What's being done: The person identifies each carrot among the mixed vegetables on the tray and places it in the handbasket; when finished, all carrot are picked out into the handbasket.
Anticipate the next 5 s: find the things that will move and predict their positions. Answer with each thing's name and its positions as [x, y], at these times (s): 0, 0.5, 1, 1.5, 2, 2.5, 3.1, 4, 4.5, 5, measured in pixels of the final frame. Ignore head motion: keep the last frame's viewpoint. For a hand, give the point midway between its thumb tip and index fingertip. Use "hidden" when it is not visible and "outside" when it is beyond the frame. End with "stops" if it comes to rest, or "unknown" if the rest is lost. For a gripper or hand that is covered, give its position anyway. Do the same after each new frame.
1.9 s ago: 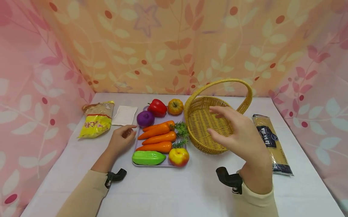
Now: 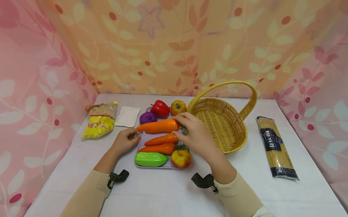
orange carrot with green leaves: [160, 127] [180, 123] [220, 114] [244, 108] [237, 108] [222, 115] [217, 120] [214, 122] stops
right hand: [172, 126] [199, 126] [239, 120] [260, 115] [247, 113] [230, 121] [225, 128] [227, 116] [211, 124] [178, 142]

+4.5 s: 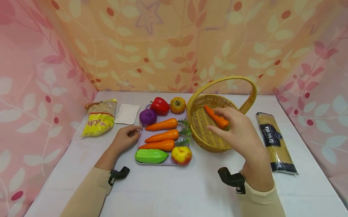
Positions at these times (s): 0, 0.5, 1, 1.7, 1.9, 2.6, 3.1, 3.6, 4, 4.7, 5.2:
orange carrot with green leaves: [160, 145] [160, 145] [160, 145] [158, 143] [159, 138] [179, 123] [210, 112] [241, 107] [239, 107] [221, 110] [221, 111]
right hand: [210, 120] [178, 138] [167, 148] [165, 142] [168, 138] [194, 126] [226, 118] [254, 114] [247, 114] [229, 114] [229, 114]

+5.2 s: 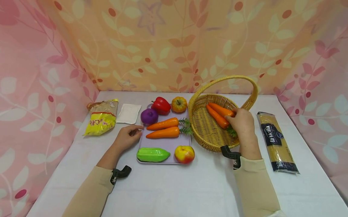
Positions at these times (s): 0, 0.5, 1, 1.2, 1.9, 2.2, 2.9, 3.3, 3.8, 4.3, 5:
orange carrot with green leaves: [222, 111] [217, 119] stops
orange carrot with green leaves: [165, 133] [165, 133] [165, 133] [165, 133] [165, 133] [165, 133] [165, 133] [162, 134] [163, 135] [167, 131] [211, 116]
right hand: [230, 113] [231, 107] [229, 105] [224, 112] [175, 137] [165, 139] [171, 132] [172, 135] [169, 137] [179, 135] [229, 123]

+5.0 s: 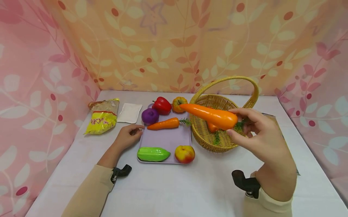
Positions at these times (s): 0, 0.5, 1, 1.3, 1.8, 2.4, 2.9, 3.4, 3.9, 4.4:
orange carrot with green leaves: [212, 116] [251, 107] [242, 109] [229, 112] [226, 115] [222, 119] stops
right hand: [230, 123] [265, 118] [251, 114] [236, 117] unknown

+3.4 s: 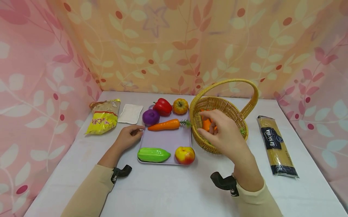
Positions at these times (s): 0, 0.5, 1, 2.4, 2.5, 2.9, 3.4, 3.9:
orange carrot with green leaves: [166, 125] [166, 125] [166, 125] [169, 128] [172, 127] [197, 118] [234, 107] [229, 112]
right hand: [198, 123] [173, 126] [171, 127] [176, 131] [181, 130] [210, 125] [248, 115] [239, 117]

